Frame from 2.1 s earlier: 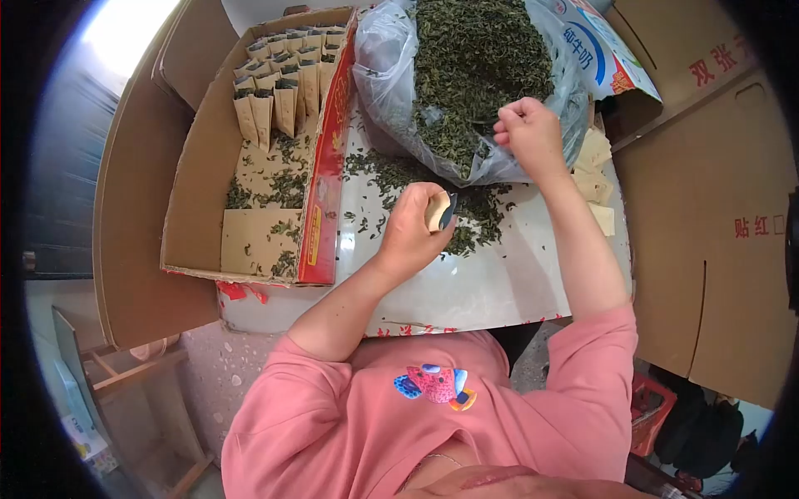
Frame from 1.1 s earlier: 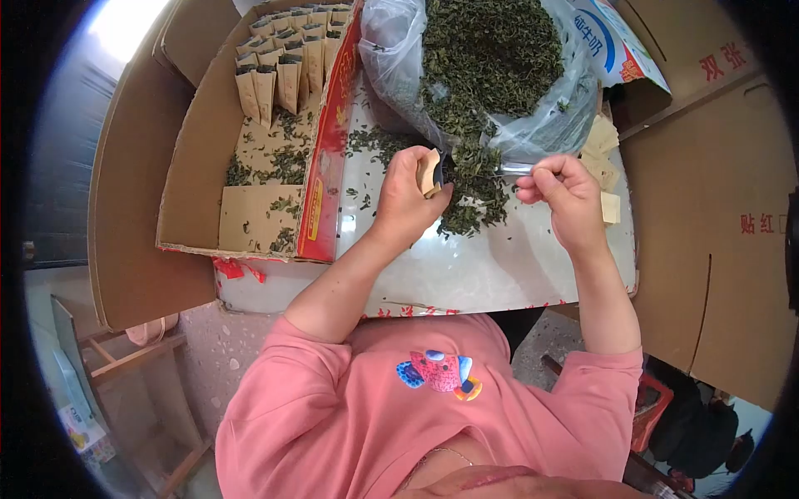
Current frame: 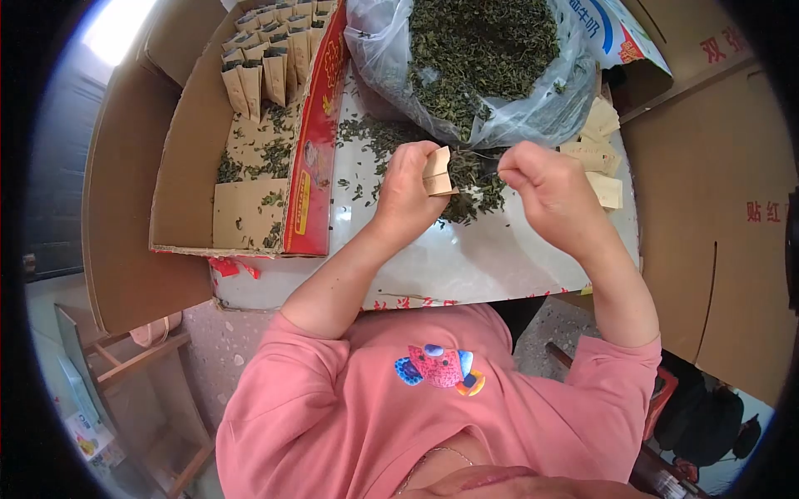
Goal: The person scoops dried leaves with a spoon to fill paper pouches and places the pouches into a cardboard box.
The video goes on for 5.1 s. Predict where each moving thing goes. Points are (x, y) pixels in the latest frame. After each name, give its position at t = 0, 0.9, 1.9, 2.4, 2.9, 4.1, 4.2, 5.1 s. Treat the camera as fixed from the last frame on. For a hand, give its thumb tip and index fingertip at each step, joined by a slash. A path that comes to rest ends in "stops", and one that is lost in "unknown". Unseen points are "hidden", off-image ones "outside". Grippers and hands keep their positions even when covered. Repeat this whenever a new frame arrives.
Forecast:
metal spoon: (481, 158) (498, 112) (506, 90) (493, 151) (457, 148) (458, 161) (460, 161) (506, 176)
left hand: (444, 185)/(435, 148) (443, 180)/(425, 147) (445, 179)/(423, 145) (450, 180)/(428, 148) (448, 185)/(427, 147) (450, 194)/(434, 152) (449, 192)/(431, 150) (457, 198)/(446, 153)
right hand: (512, 171)/(510, 174) (541, 130)/(536, 124) (531, 87)/(527, 90) (531, 146)/(525, 148) (496, 174)/(487, 169) (496, 207)/(488, 196) (505, 197)/(496, 187) (542, 213)/(548, 207)

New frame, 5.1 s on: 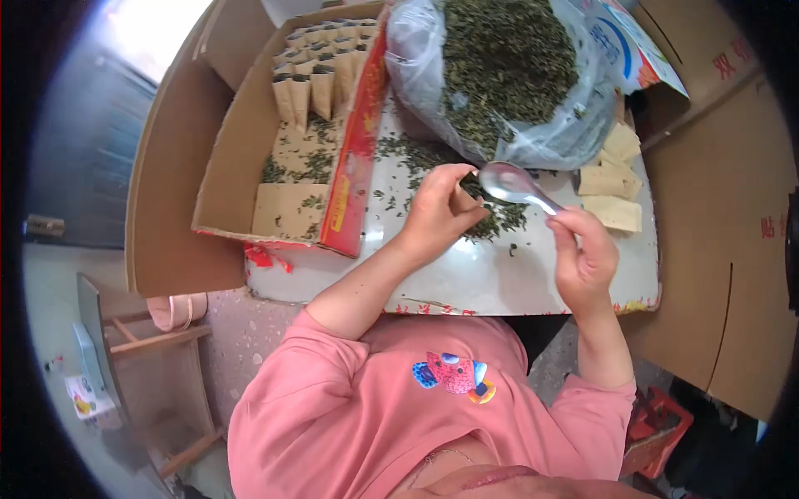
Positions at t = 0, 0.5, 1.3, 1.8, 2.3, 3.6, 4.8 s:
metal spoon: (521, 190) (544, 217) (535, 221) (535, 220) (534, 220) (546, 239) hidden
brown paper pouch: (467, 192) (458, 171) (349, 78) (354, 66) (353, 65) hidden hidden
left hand: (480, 213)/(471, 171) (490, 209)/(457, 139) (352, 91)/(339, 78) (357, 73)/(342, 72) (349, 68)/(342, 61) (592, 190)/(592, 179) (501, 250)/(531, 226)
right hand: (553, 225)/(558, 219) (567, 236)/(566, 233) (562, 240)/(561, 238) unknown

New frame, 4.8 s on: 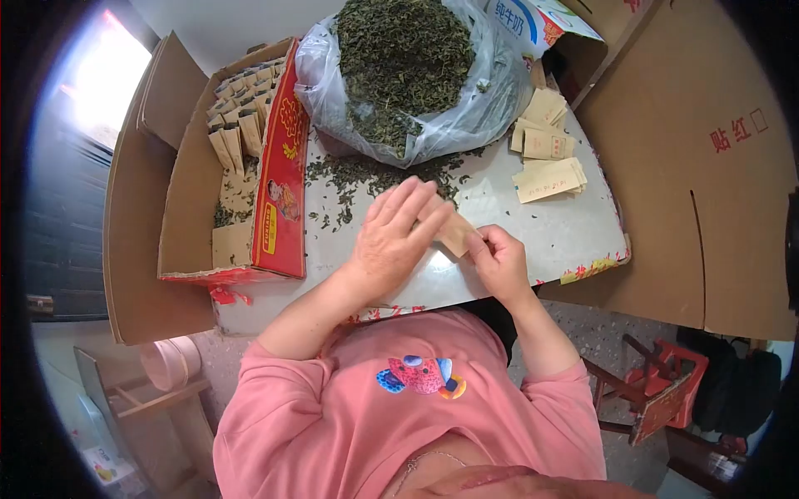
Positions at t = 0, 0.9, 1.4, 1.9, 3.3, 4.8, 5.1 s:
metal spoon: hidden (441, 168) (416, 176) (436, 110) (421, 142) (426, 101) (417, 105)
brown paper pouch: (452, 230) (406, 181) (401, 184) (391, 179) hidden (384, 175) (384, 176)
left hand: (424, 238)/(444, 207) (410, 205)/(394, 155) (406, 198)/(394, 163) (404, 190)/(385, 162) unknown
right hand: (468, 237)/(469, 243) (477, 193)/(480, 185) (434, 167)/(439, 168) (463, 92)/(466, 102) (447, 126)/(449, 132) (451, 108)/(454, 105) (426, 97)/(429, 93)

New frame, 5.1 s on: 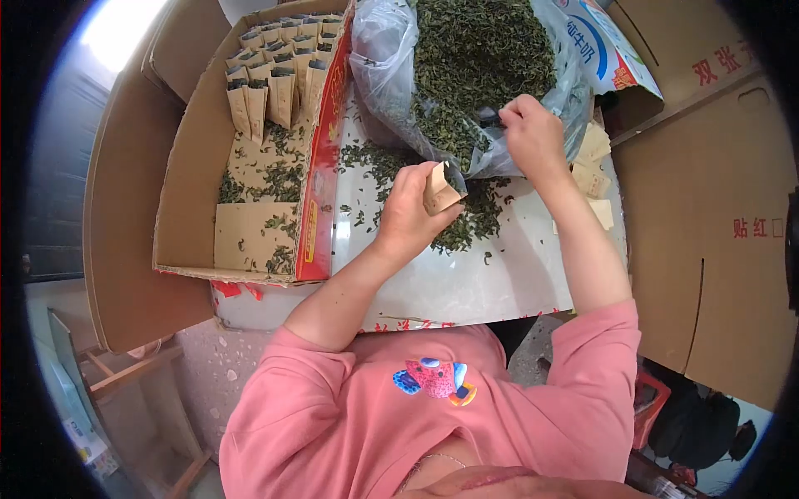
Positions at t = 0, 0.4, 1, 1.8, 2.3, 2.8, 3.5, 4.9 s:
metal spoon: (492, 117) (492, 105) (499, 168) (493, 183) (478, 181) (474, 191) (496, 221) (502, 235)
brown paper pouch: (443, 187) (441, 187) (441, 186) (443, 190) (440, 192) (440, 195) (440, 188) (315, 89)
right hand: (504, 113)/(508, 109) (510, 101)/(506, 105) (534, 164)/(532, 168) (517, 199)/(521, 198) (524, 212)/(515, 206) (515, 223)/(508, 217) (530, 235)/(532, 237) (534, 244)/(532, 244)

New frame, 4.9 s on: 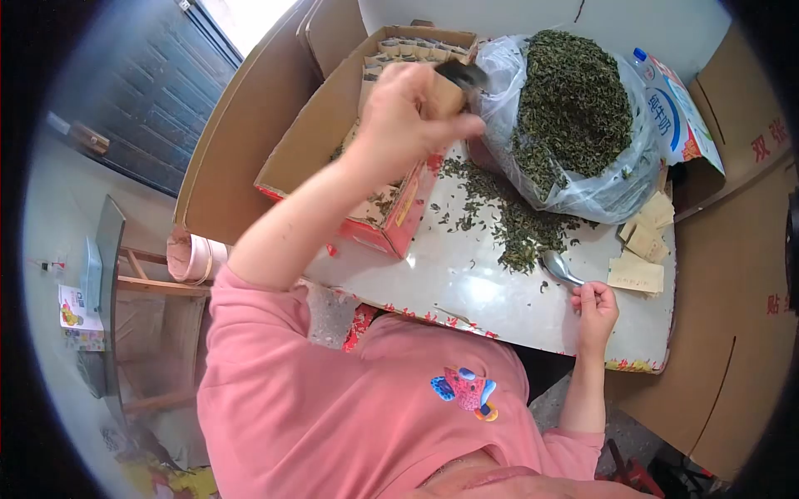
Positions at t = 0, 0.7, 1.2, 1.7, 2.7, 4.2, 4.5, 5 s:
metal spoon: (561, 269) (560, 269) (559, 269) (559, 269) (579, 294) (583, 249) (586, 246) (575, 249)
brown paper pouch: (449, 90) (412, 89) (405, 85) hidden hidden (425, 102) stops
left hand: (471, 129)/(445, 90) (425, 105)/(416, 105) (428, 104)/(410, 93) (429, 95)/(413, 77) (636, 294)/(641, 262) (530, 251)/(537, 213) stops

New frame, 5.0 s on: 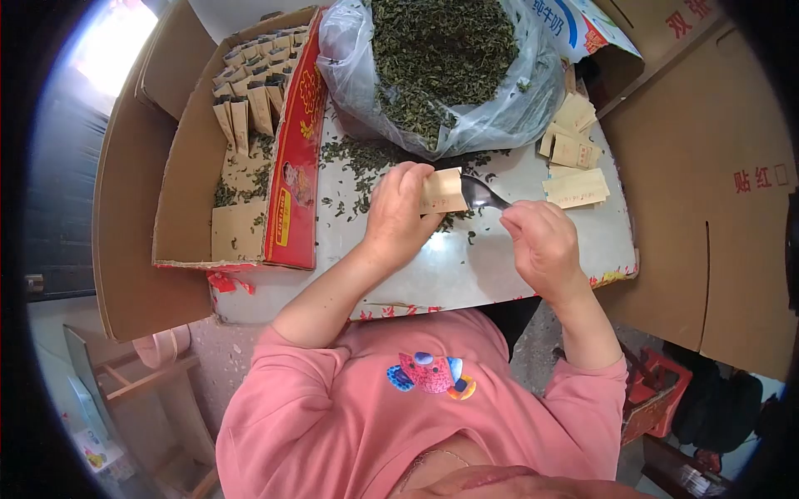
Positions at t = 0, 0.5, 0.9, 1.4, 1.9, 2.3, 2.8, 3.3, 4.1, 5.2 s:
metal spoon: (483, 195) (463, 191) (441, 134) (470, 99) (445, 92) (444, 88) (457, 130) (452, 145) (434, 133) (450, 80)
brown paper pouch: (443, 191) (434, 192) (420, 175) (419, 173) (420, 173) (414, 171) (408, 165) stops
left hand: (436, 210)/(428, 169) (440, 207)/(426, 175) (424, 194)/(401, 162) (425, 193)/(401, 162) (426, 194)/(402, 162) (423, 192)/(397, 159) (421, 187)/(391, 157) stops
right hand: (508, 221)/(512, 216) (495, 166)/(497, 175) (475, 110)/(475, 120) (488, 84)/(492, 90) (459, 79)/(459, 83) (464, 82)/(464, 85) (490, 128)/(491, 129) (479, 151)/(482, 154) (481, 141)/(477, 140) (474, 81)/(475, 84)

